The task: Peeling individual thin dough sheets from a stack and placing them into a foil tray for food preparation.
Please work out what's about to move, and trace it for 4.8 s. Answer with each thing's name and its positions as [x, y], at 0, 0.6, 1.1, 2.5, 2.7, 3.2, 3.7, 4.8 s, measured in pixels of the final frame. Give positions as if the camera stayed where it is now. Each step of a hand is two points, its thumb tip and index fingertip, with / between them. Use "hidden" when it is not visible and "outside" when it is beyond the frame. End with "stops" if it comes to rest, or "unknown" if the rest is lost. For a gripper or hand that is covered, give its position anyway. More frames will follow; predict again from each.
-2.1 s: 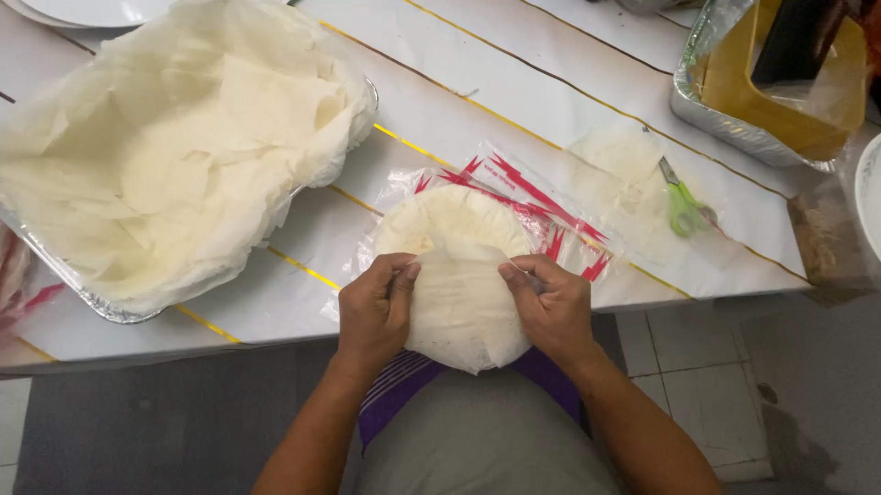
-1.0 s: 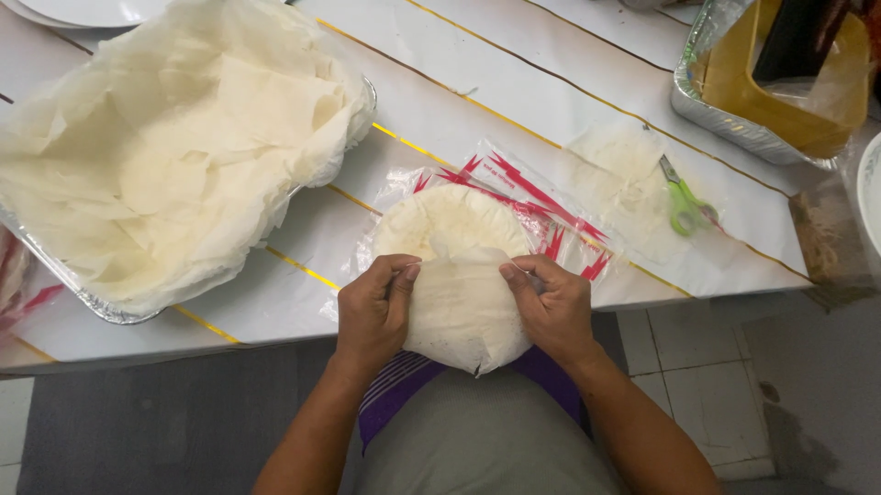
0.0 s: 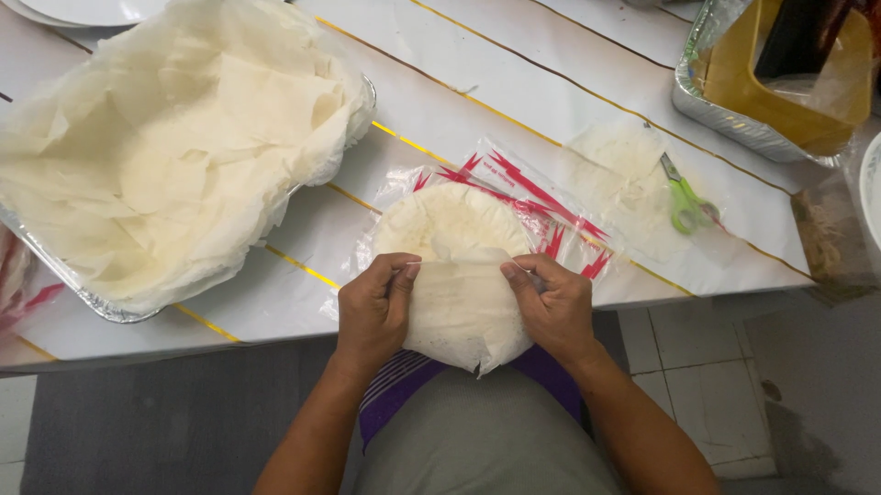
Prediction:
thin translucent dough sheets stuck together: [465, 311] [464, 307] [480, 314] [484, 319] [486, 319] [482, 318] [482, 318] [474, 337]
left hand: [410, 264]/[417, 263] [402, 258]/[415, 262] [453, 288]/[463, 292] [441, 262]/[444, 276] [437, 263]/[441, 277] [423, 269]/[430, 283] [464, 284]/[451, 281] [440, 271]/[443, 293]
right hand: [506, 263]/[501, 271] [506, 271]/[502, 273] [499, 287]/[502, 257] [504, 257]/[498, 268] [508, 254]/[499, 266] [511, 253]/[503, 268] [502, 279]/[498, 284] [497, 281]/[494, 290]

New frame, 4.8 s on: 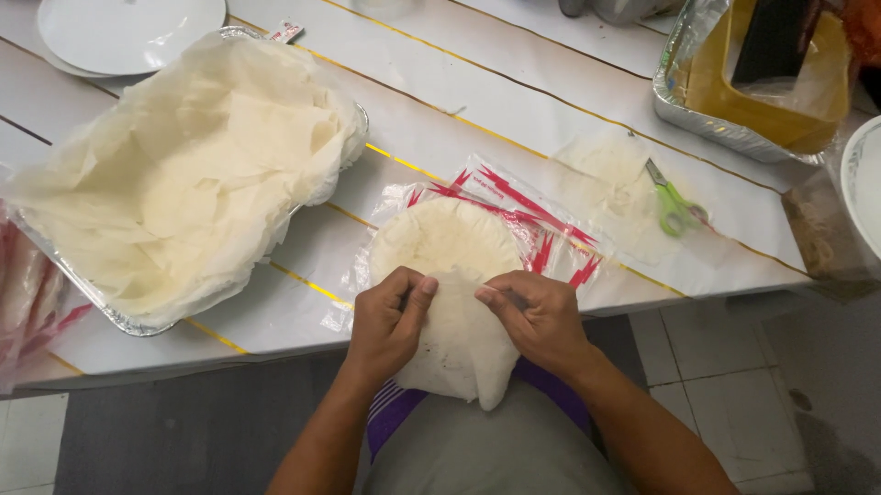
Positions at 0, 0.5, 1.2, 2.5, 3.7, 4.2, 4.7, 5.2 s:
thin translucent dough sheets stuck together: [461, 338] [459, 337] [460, 332] [476, 329] [459, 340] [456, 338] [455, 333] [455, 330]
left hand: [427, 277]/[432, 299] [416, 279]/[423, 302] [403, 281]/[416, 303] [461, 281]/[456, 287] [441, 295]/[444, 305] [430, 295]/[434, 305] [422, 293]/[426, 305] [416, 291]/[421, 303]
right hand: [480, 284]/[479, 293] [484, 280]/[484, 290] [495, 275]/[491, 284] [509, 294]/[503, 295] [469, 316]/[473, 310] [477, 301]/[479, 311] [482, 293]/[479, 304] [481, 293]/[479, 307]

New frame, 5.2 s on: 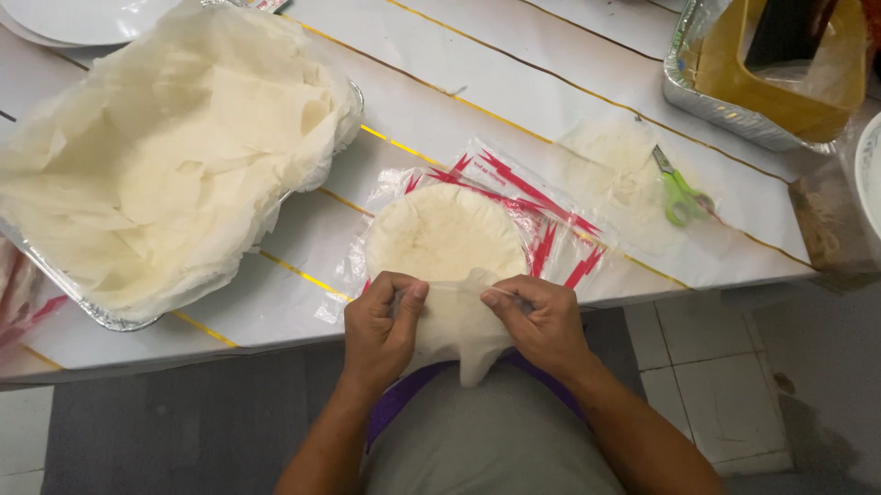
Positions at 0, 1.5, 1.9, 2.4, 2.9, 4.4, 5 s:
left hand: [417, 284]/[422, 297] [419, 283]/[425, 297] [414, 283]/[420, 298] [413, 281]/[418, 299] [412, 280]/[419, 297] [439, 275]/[440, 289] [430, 268]/[421, 274]
right hand: [484, 287]/[482, 301] [481, 283]/[479, 297] [483, 281]/[482, 298] [484, 281]/[483, 297] [486, 280]/[485, 296] [494, 274]/[492, 282] [475, 309]/[479, 287]

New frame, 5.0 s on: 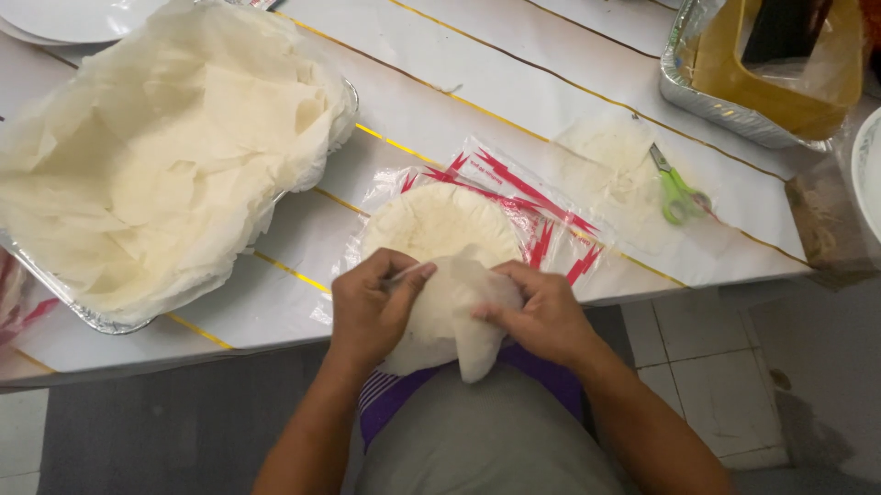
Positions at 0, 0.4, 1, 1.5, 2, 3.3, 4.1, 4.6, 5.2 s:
thin translucent dough sheets stuck together: [449, 313] [446, 304] [457, 307] [453, 303] [455, 303] [436, 286] [431, 300] stops
left hand: [428, 268]/[419, 274] [414, 254]/[402, 254] [474, 305]/[458, 220] [448, 272]/[438, 249] [469, 296]/[464, 221] [407, 245]/[397, 252] [409, 272]/[392, 263] [407, 274]/[394, 275] [388, 263]/[379, 271]
right hand: [473, 309]/[478, 287] [485, 293]/[507, 297] [448, 279]/[439, 237] [481, 317]/[482, 250] [449, 277]/[441, 251] [465, 279]/[504, 216] [454, 286]/[453, 272] [434, 275]/[447, 278] [445, 270]/[440, 255]

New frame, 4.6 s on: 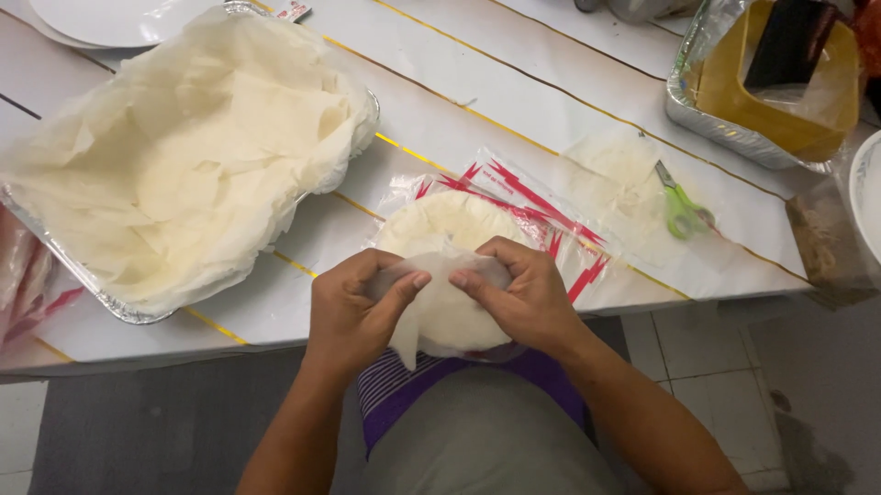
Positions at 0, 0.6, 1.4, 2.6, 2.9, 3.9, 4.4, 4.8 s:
thin translucent dough sheets stuck together: [440, 302] [442, 301] [445, 310] [430, 326] [432, 319] [438, 311] stops
left hand: [425, 273]/[412, 274] [407, 263]/[397, 270] [433, 262]/[422, 257] [396, 278]/[391, 280] [388, 275]/[384, 279] [378, 271]/[372, 276] [371, 267]/[364, 270] [364, 265]/[358, 269]
right hand: [451, 275]/[464, 278] [462, 271]/[457, 256] [467, 271]/[464, 268] [444, 273]/[445, 283] [461, 270]/[463, 282] [485, 268]/[485, 276] [491, 266]/[491, 274] [497, 264]/[496, 272]

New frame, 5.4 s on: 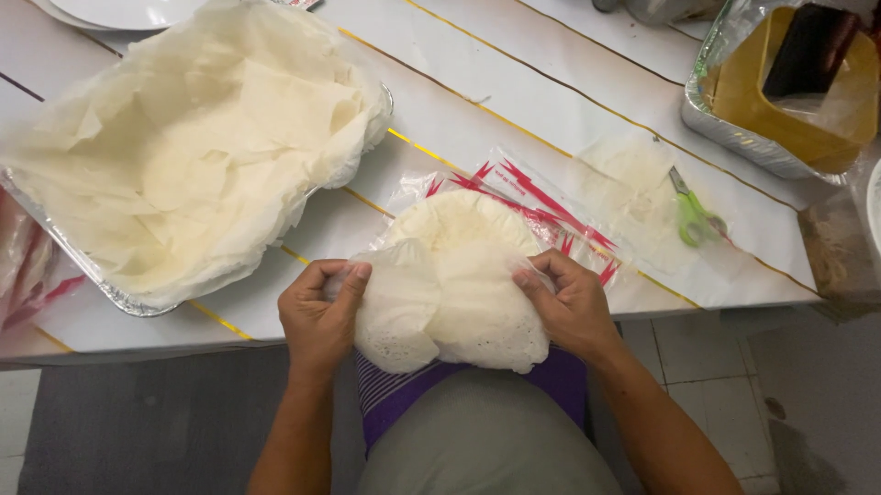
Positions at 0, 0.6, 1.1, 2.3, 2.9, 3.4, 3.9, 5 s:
left hand: [363, 263]/[357, 268] [355, 261]/[350, 268] [352, 262]/[347, 269] [332, 259]/[328, 266] [335, 259]/[327, 265] [332, 259]/[325, 265] [324, 259]/[317, 265] [299, 258]/[292, 265]
right hand: [516, 269]/[516, 279] [523, 267]/[523, 277] [528, 272]/[528, 281] [544, 273]/[545, 283] [559, 275]/[559, 280] [568, 275]/[567, 284] [574, 277]/[572, 285] [577, 277]/[577, 285]

